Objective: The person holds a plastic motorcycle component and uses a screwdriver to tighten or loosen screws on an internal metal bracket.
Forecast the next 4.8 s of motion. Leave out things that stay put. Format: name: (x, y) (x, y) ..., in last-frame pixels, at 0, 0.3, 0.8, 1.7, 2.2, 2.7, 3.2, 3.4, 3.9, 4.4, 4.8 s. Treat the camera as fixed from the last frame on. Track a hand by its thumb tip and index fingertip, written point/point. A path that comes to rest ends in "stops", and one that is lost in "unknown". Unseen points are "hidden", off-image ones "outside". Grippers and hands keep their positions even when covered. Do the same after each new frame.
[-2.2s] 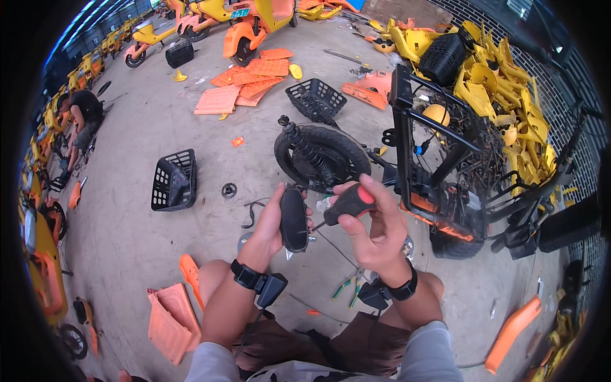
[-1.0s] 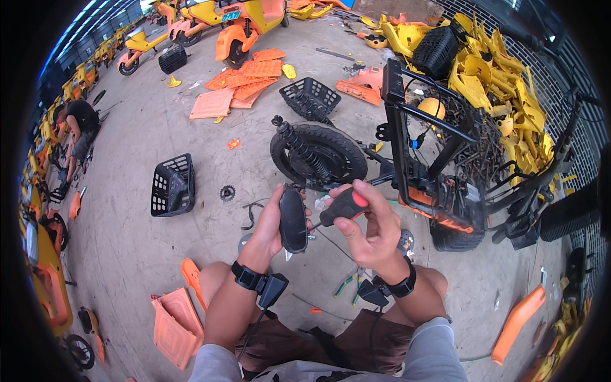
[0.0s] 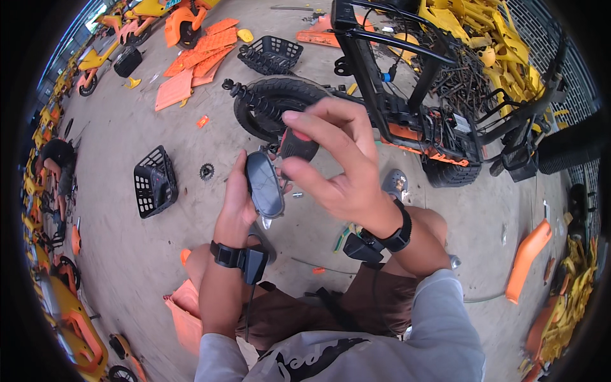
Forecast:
screwdriver with black and red handle: (298, 148) (290, 152) (300, 153) (285, 165) (285, 169) (295, 163) (285, 164) (288, 152) (293, 156) (289, 173) (288, 167)
right hand: (299, 155)/(293, 119) (300, 154)/(287, 123) (304, 156)/(292, 123) (315, 164)/(292, 145) (300, 175)/(288, 144) (303, 169)/(291, 135) (295, 173)/(279, 142) (291, 173)/(281, 142) (290, 173)/(279, 141) (289, 185)/(275, 152) (291, 176)/(276, 149)

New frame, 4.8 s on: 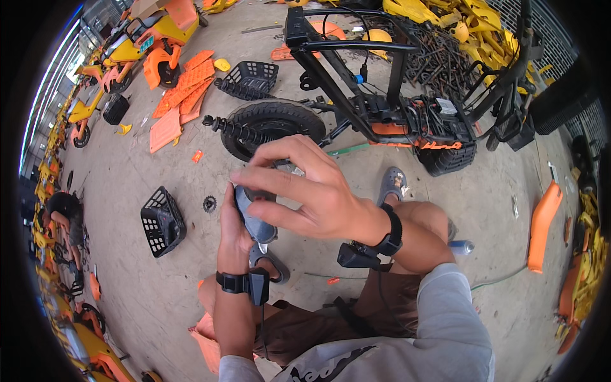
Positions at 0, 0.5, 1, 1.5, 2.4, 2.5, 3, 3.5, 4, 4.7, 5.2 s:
black oval plastic motorcycle component with metal bracket: (255, 219) (254, 219) (253, 219) (252, 213) (263, 207) (261, 208) (253, 204) (253, 205) (271, 195) (200, 254) (205, 271)
screwdriver with black and red handle: (259, 195) (253, 206) (255, 204) (260, 212) (255, 213) (254, 210) (254, 200) (265, 200) (350, 201) (339, 218) (330, 246)
left hand: (229, 179)/(255, 172) (224, 181)/(253, 173) (225, 180)/(256, 172) (224, 181)/(253, 177) (234, 182)/(261, 182) (232, 182)/(259, 182) (225, 183)/(251, 181) (226, 185)/(251, 185) (246, 167)/(273, 172) (187, 242)/(198, 231) (177, 268)/(185, 245)
right hand: (264, 202)/(242, 181) (259, 221)/(239, 194) (264, 213)/(240, 191) (265, 212)/(237, 197) (266, 216)/(255, 184) (270, 208)/(260, 174) (270, 195)/(258, 168) (260, 216)/(262, 183) (344, 203)/(355, 188) (332, 220)/(335, 211) (331, 235)/(336, 234)

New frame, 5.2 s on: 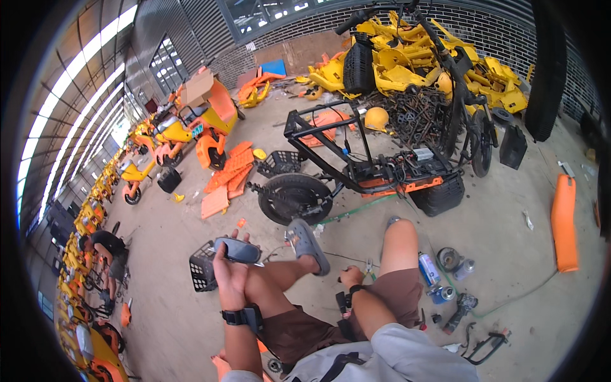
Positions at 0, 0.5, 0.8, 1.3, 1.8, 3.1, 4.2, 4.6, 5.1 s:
black oval plastic motorcycle component with metal bracket: (238, 250) (256, 239) (241, 255) (237, 257) (230, 265) (232, 269) (301, 241) (303, 247) (303, 246)
screwdriver with black and red handle: (342, 279) (359, 280) (345, 283) (344, 297) (332, 308) (328, 291) (352, 250) (355, 256) (354, 257)
left hand: (222, 242)/(230, 233) (234, 236)/(242, 223) (229, 244)/(238, 233) (225, 247)/(232, 239) (217, 260)/(223, 252) (217, 262)/(221, 254) (282, 231)/(299, 221) (285, 238)/(301, 229) (303, 244)/(300, 230)
right hand: (342, 269)/(347, 270) (355, 278)/(356, 277) (349, 281)/(350, 278) (340, 301)/(349, 306) (329, 311)/(334, 316) (331, 294)/(335, 298) (365, 246)/(350, 260) (368, 252)/(353, 266) (366, 253)/(353, 267)

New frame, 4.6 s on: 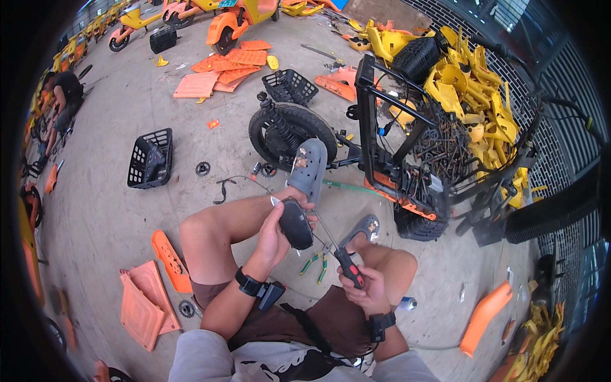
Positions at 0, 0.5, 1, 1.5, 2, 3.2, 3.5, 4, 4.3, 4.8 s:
black oval plastic motorcycle component with metal bracket: (295, 223) (294, 222) (295, 223) (294, 224) (290, 226) (281, 236) (284, 236) (291, 232) stops
screwdriver with black and red handle: (345, 262) (342, 261) (341, 262) (339, 262) (335, 263) (345, 291) (342, 289) (350, 282) (348, 282) (353, 275)
left hand: (279, 202)/(301, 199) (298, 222)/(298, 198) (305, 219)/(303, 207) (305, 219)/(304, 209) (301, 218)/(300, 210) (283, 231)/(278, 213) (285, 227)/(283, 207) (282, 228)/(290, 202) (289, 237)/(293, 206) (292, 240)/(294, 210)
right hand: (362, 266)/(338, 271) (359, 265)/(335, 271) (358, 265)/(335, 271) (356, 265)/(332, 270) (353, 269)/(331, 273) (365, 304)/(348, 292) (359, 306)/(346, 290) (354, 302)/(361, 278) (352, 302)/(359, 277) (359, 297)/(369, 277)

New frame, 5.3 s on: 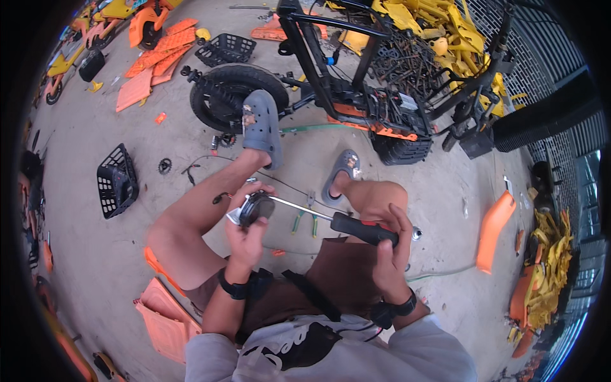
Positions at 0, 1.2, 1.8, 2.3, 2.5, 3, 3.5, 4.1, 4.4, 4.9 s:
screwdriver with black and red handle: (348, 225) (351, 230) (348, 227) (344, 227) (347, 229) (343, 226) (345, 228) (340, 230) (339, 227) (335, 231)
left hand: (265, 219)/(255, 181) (264, 228)/(255, 193) (261, 230)/(252, 195) (258, 231)/(250, 196) (260, 231)/(252, 197) (258, 231)/(250, 197) (261, 231)/(252, 198) (259, 230)/(250, 197) (259, 228)/(249, 195) (254, 230)/(244, 193)
right hand: (371, 241)/(388, 207) (367, 246)/(395, 205) (371, 244)/(397, 201) (370, 242)/(385, 204) (374, 244)/(396, 204) (367, 241)/(381, 207) (372, 240)/(394, 202) (365, 244)/(380, 207) (368, 242)/(377, 208) (363, 238)/(364, 217)

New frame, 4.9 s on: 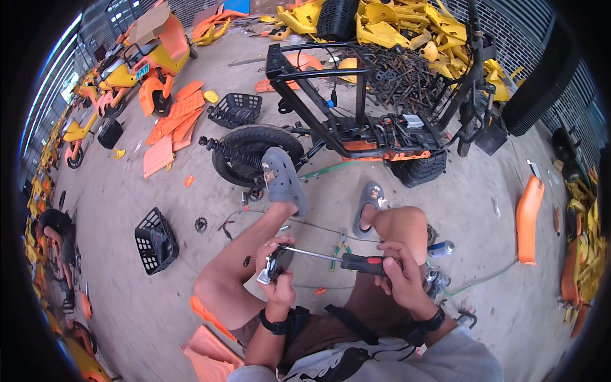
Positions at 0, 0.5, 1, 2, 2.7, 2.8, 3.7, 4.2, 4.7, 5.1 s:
black oval plastic motorcycle component with metal bracket: (278, 262) (279, 260) (311, 259) (183, 290) (196, 228) (187, 231) (211, 231) (209, 225) (219, 212) (239, 198)
screwdriver with black and red handle: (358, 263) (353, 267) (374, 273) (300, 245) (309, 280) (303, 284) hidden hidden (334, 219) hidden
left hand: (288, 274)/(273, 244) (291, 271)/(289, 243) (311, 267)/(308, 241) (154, 271)/(158, 259) (183, 210)/(187, 209) (175, 214)/(179, 212) (210, 214)/(213, 211) (206, 207)/(210, 205) (220, 195)/(220, 194) (239, 183)/(239, 183)
right hand: (383, 264)/(382, 245) (375, 270)/(369, 266) (391, 266)/(391, 284) (296, 243)/(289, 242) (302, 285)/(307, 285) (297, 288)/(302, 288) (293, 280)/(296, 278) (296, 281)/(298, 279) (320, 212)/(320, 214) (389, 118)/(390, 115)

